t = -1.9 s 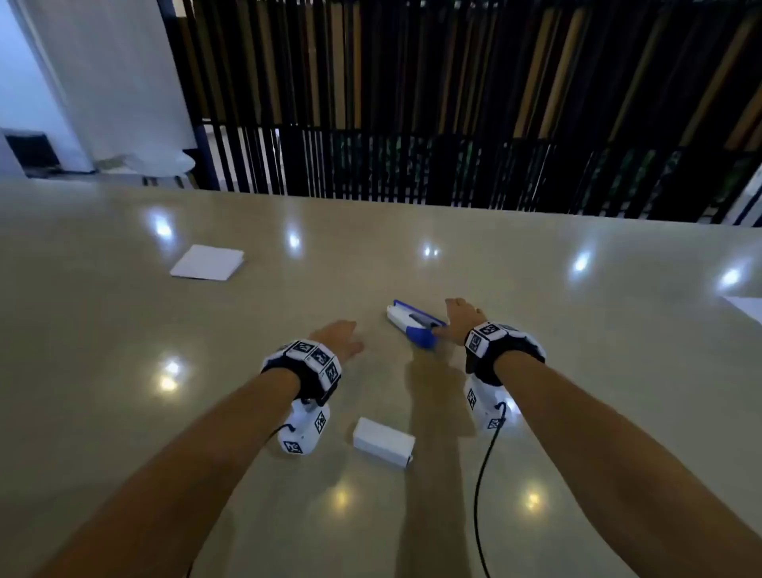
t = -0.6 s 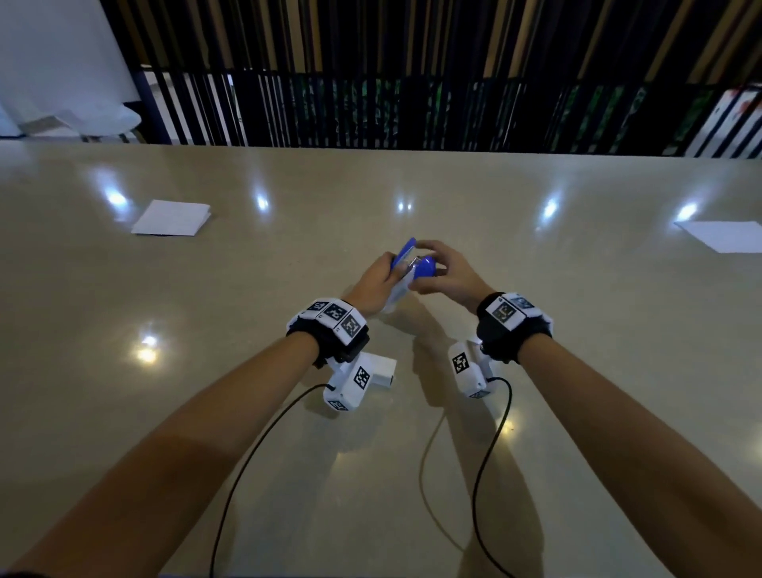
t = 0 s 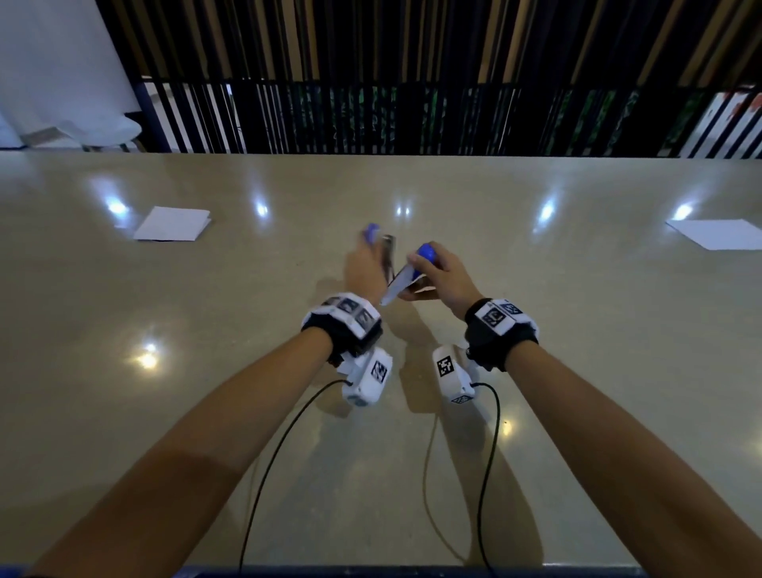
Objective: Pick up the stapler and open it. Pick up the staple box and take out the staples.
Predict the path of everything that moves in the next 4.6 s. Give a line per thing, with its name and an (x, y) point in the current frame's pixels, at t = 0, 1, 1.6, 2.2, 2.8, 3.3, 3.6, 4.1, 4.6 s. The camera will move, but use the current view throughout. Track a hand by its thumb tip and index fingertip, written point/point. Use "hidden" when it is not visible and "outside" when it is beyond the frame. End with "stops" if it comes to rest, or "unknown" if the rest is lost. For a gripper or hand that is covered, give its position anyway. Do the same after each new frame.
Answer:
blue and white stapler: (401, 269) (387, 282) (412, 292) (426, 304) (459, 309) stops
small white staple box: (374, 364) (374, 364) (374, 364) (367, 366) (384, 298) (382, 292) (382, 288) (379, 287) (375, 281)
left hand: (373, 232)/(375, 242) (336, 263)/(348, 263) (377, 283)/(380, 286) (365, 377)/(382, 354) (396, 311)/(383, 299) (395, 300)/(391, 279) (386, 294)/(389, 274) (387, 294)/(386, 276) (383, 294)/(380, 271)
right hand: (412, 256)/(416, 261) (433, 306)/(431, 294) (416, 296)/(423, 295) (434, 312)/(445, 306) (403, 288)/(402, 286) (397, 284)/(392, 279) (394, 282)/(393, 277) (390, 278)/(388, 278) (397, 269)/(395, 276)

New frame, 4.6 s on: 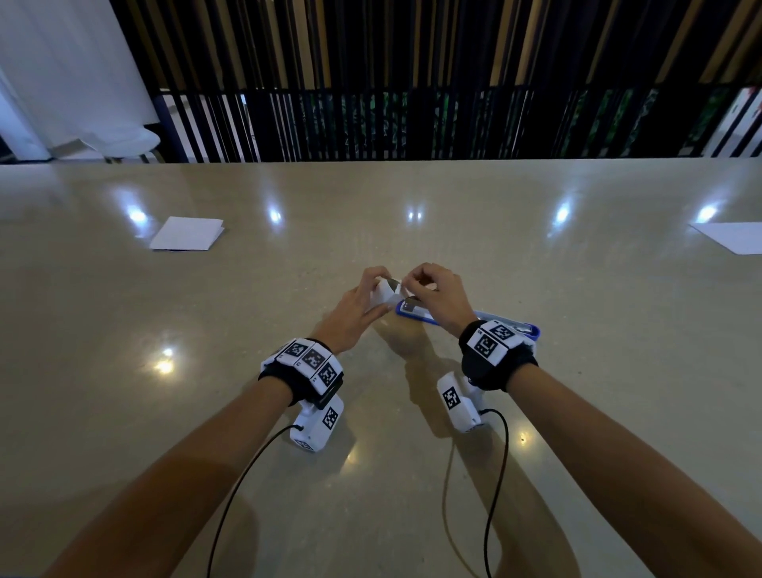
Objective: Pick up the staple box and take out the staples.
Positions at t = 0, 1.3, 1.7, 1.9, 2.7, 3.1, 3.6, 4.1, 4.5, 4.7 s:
small white staple box: (385, 292) (394, 286) (389, 277) (385, 281) (383, 280) (381, 273) (374, 275) (373, 283) (367, 296) (363, 310)
left hand: (393, 304)/(390, 281) (399, 285)/(404, 265) (398, 283)/(397, 263) (391, 290)/(393, 272) (388, 290)/(392, 269) (389, 282)/(391, 262) (385, 285)/(383, 267) (385, 288)/(384, 270) (385, 295)/(378, 280) (384, 306)/(382, 294)
right hand: (408, 279)/(406, 286) (402, 301)/(398, 291) (407, 300)/(403, 288) (407, 293)/(403, 285) (408, 290)/(403, 286) (404, 286)/(399, 284) (407, 283)/(402, 287) (409, 282)/(401, 282) (408, 273)/(404, 275) (402, 274)/(398, 275)

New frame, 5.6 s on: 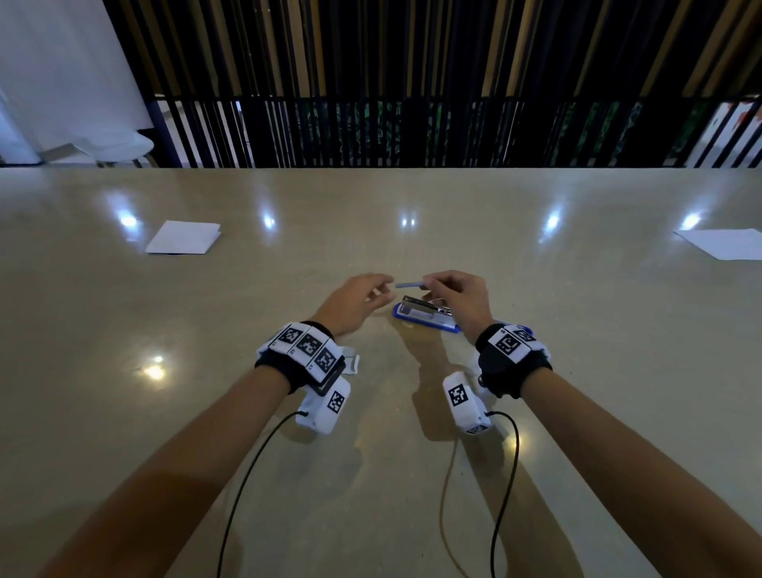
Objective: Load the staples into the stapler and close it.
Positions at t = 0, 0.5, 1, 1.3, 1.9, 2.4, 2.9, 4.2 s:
strip of metal staples: (410, 285) (417, 287) (424, 301) (422, 303) (421, 303) hidden hidden hidden
left hand: (393, 292)/(392, 280) (411, 285)/(409, 285) (405, 334)/(393, 305) (411, 341)/(405, 305) (409, 342)/(404, 306) (410, 342)/(405, 307) (409, 342)/(400, 307) (406, 342)/(386, 310)
right hand: (430, 281)/(425, 281) (425, 292)/(426, 286) (433, 307)/(438, 307) (429, 307)/(434, 307) (426, 310)/(433, 307) (480, 341)/(482, 323) (457, 300)/(460, 279) (450, 315)/(444, 308)

